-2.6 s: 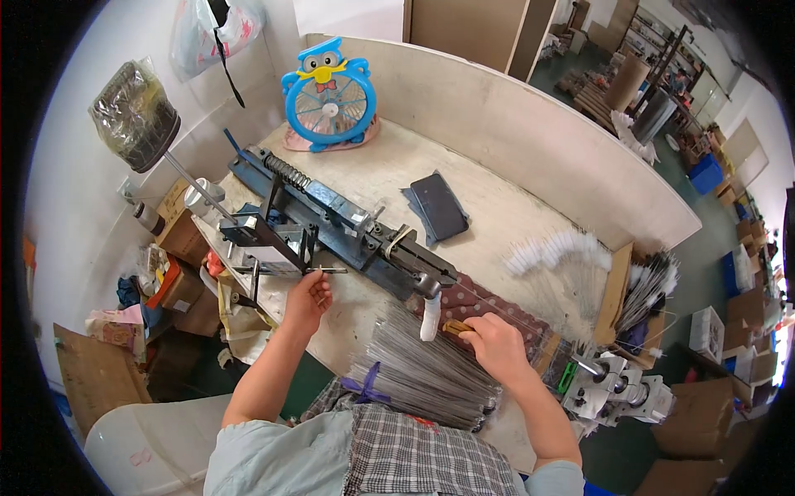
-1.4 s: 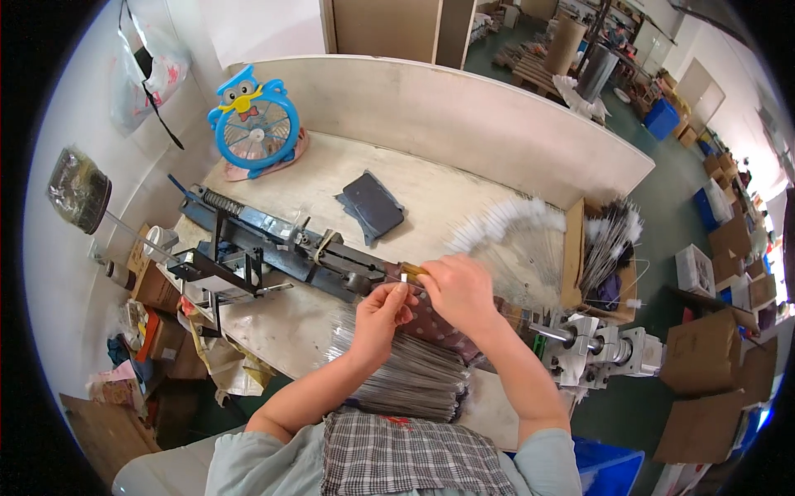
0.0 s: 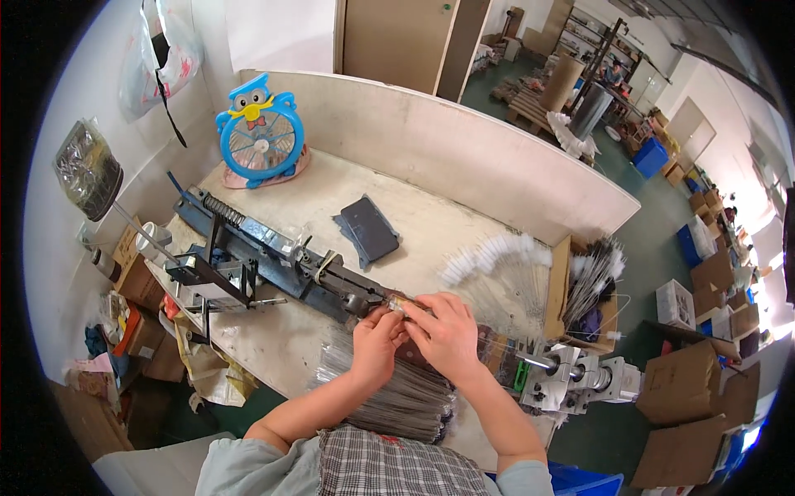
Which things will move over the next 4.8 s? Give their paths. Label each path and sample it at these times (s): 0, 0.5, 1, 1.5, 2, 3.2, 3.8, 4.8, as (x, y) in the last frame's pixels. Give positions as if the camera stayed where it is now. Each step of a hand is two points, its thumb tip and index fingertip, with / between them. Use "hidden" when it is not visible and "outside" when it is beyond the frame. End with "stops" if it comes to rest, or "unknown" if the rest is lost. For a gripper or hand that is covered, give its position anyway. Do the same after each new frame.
small yellow comb tool: (404, 301) (401, 299) (408, 299) (406, 309) (405, 319) stops
white-taped lever handle: (378, 342) (378, 342) (378, 342) (378, 342) (378, 342) (378, 342) (352, 323) (368, 329)
white bristle tuft: (396, 305) (403, 309) (401, 306) (403, 306) (417, 308) (417, 308) (417, 308) hidden
left hand: (397, 312)/(402, 309) (396, 311)/(401, 310) (399, 311)/(404, 310) (389, 307)/(402, 307) (372, 305)/(402, 310) (349, 332)/(355, 324) (337, 313)/(367, 337) (468, 339)/(477, 332)
right hand: (414, 324)/(410, 309) (414, 321)/(416, 303) (417, 324)/(417, 308) (422, 325)/(426, 308) (438, 331)/(439, 320) (464, 391)/(463, 385) (540, 357)/(539, 351) (486, 343)/(486, 338)

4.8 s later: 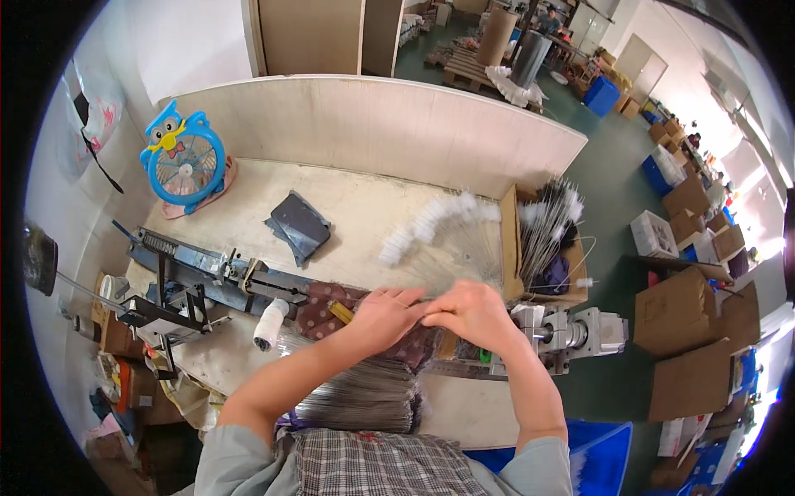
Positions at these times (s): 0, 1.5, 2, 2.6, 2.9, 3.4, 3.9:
small yellow comb tool: (342, 312) (344, 326) (356, 339) (396, 305) (363, 295) (348, 307) hidden
white bristle tuft: hidden hidden hidden (383, 307) (333, 295) stops
left hand: (417, 317)/(425, 308) (284, 317)/(285, 319) (218, 327)/(225, 330) (376, 315)/(385, 318) (333, 306)/(340, 306) (322, 300)/(349, 308) (325, 304)/(341, 302)
right hand: (430, 320)/(431, 314) (350, 334)/(350, 323) (365, 343)/(362, 333) (402, 312)/(399, 302) (377, 303)/(376, 291) (348, 298)/(351, 299) (344, 310)/(342, 291)

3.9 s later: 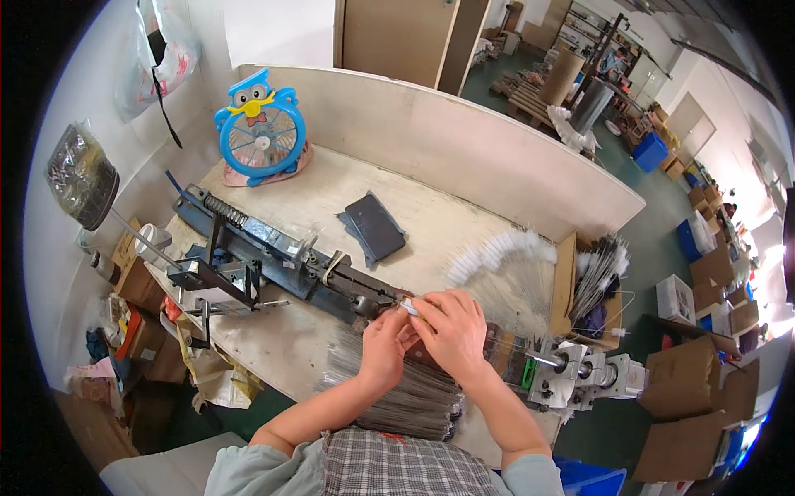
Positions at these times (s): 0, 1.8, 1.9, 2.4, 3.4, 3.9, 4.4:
white bristle tuft: (409, 306) (414, 313) (414, 311) (408, 309) (434, 316) stops
left hand: (397, 309)/(411, 310) (383, 306)/(402, 304) (377, 306)/(401, 305) (404, 310)/(409, 304) (371, 311)/(398, 311) (198, 318)/(210, 317) (253, 335)/(262, 332)
right hand: (417, 318)/(420, 300) (409, 318)/(417, 301) (402, 312)/(413, 295) (422, 321)/(423, 306) (448, 341)/(451, 327) (456, 390)/(456, 392) (474, 387)/(470, 381)

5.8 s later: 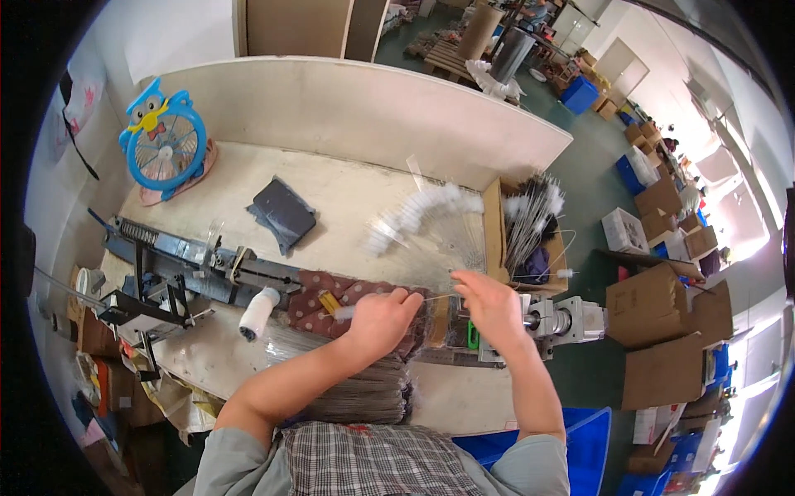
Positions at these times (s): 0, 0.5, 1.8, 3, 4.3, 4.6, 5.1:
small yellow comb tool: (330, 303) (330, 303) (325, 305) (380, 301) hidden (331, 284) (330, 281)
white-taped lever handle: (258, 314) (258, 314) (299, 319) (306, 329) stops
white bristle tuft: hidden hidden hidden (363, 294) (314, 285) (326, 288) (323, 294)
thin metal wire stem: (435, 223) (360, 300) hidden (402, 303) stops
left hand: (411, 311)/(414, 302) (373, 336)/(379, 324) (316, 327)/(308, 327) (362, 304)/(369, 303) (321, 293)/(329, 288) (329, 293)/(330, 290) (319, 292)/(330, 289)
right hand: (462, 287)/(457, 276) (387, 306)/(387, 298) (326, 311)/(333, 301) (390, 303)/(390, 294) (339, 298)/(333, 281) (351, 301)/(345, 285) (345, 303)/(342, 286)

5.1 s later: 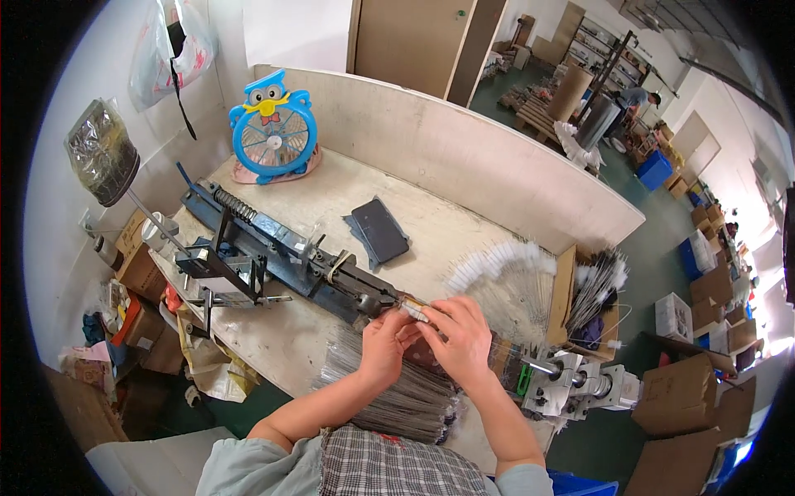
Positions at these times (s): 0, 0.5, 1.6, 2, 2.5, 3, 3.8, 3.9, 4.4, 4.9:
small yellow comb tool: (415, 303) (415, 302) (409, 322) stops
white-taped lever handle: (392, 337) (392, 337) (392, 337) (392, 337) (395, 336) (351, 307) (351, 307) (351, 307) (386, 338) (385, 333)
white bristle tuft: (414, 311) (416, 311) (431, 315) (431, 315) (431, 315) (431, 315) hidden hidden hidden hidden
thin metal wire stem: hidden hidden hidden hidden hidden (514, 290) (450, 323) (425, 312) (439, 318) (453, 323)
left hand: (402, 311)/(412, 310) (394, 306)/(409, 308) (183, 304)/(188, 305) (230, 324)/(239, 324) (400, 314)/(414, 328) (400, 343)/(413, 365) (440, 359)/(446, 350) (399, 356)/(404, 347) (385, 330)/(366, 343) (392, 328)/(387, 334)
right hand: (424, 325)/(427, 310) (422, 321)/(431, 303) (456, 391)/(459, 389) (461, 394)/(465, 393) (477, 400)/(478, 395) (548, 344)/(547, 331) (457, 335)/(458, 329) (424, 325)/(426, 322) (395, 307)/(399, 307) (421, 351)/(421, 339)

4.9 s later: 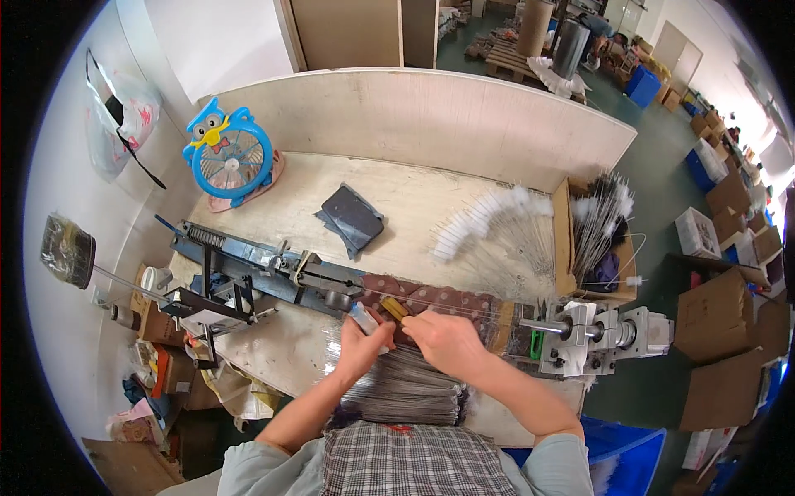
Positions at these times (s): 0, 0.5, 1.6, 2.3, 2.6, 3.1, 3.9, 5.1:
small yellow comb tool: (395, 310) (404, 324) (444, 318) (403, 299) (402, 297) (397, 287) (391, 285) (403, 309)
white bristle tuft: hidden hidden (434, 296) (390, 293) (392, 293) (383, 291) (397, 294) (390, 290)
left hand: (380, 316)/(378, 323) (269, 320)/(278, 321) (425, 307)/(434, 308) (380, 299)/(394, 308) (364, 291)/(394, 292) (380, 300)/(383, 297) (384, 299)/(390, 295) (364, 322)/(379, 316)
right hand: (413, 334)/(409, 323) (403, 333)/(410, 323) (457, 317)/(455, 306) (402, 293)/(405, 286) (392, 304)/(399, 285) (400, 307)/(395, 293) (402, 305)/(401, 288) (441, 366)/(445, 354)

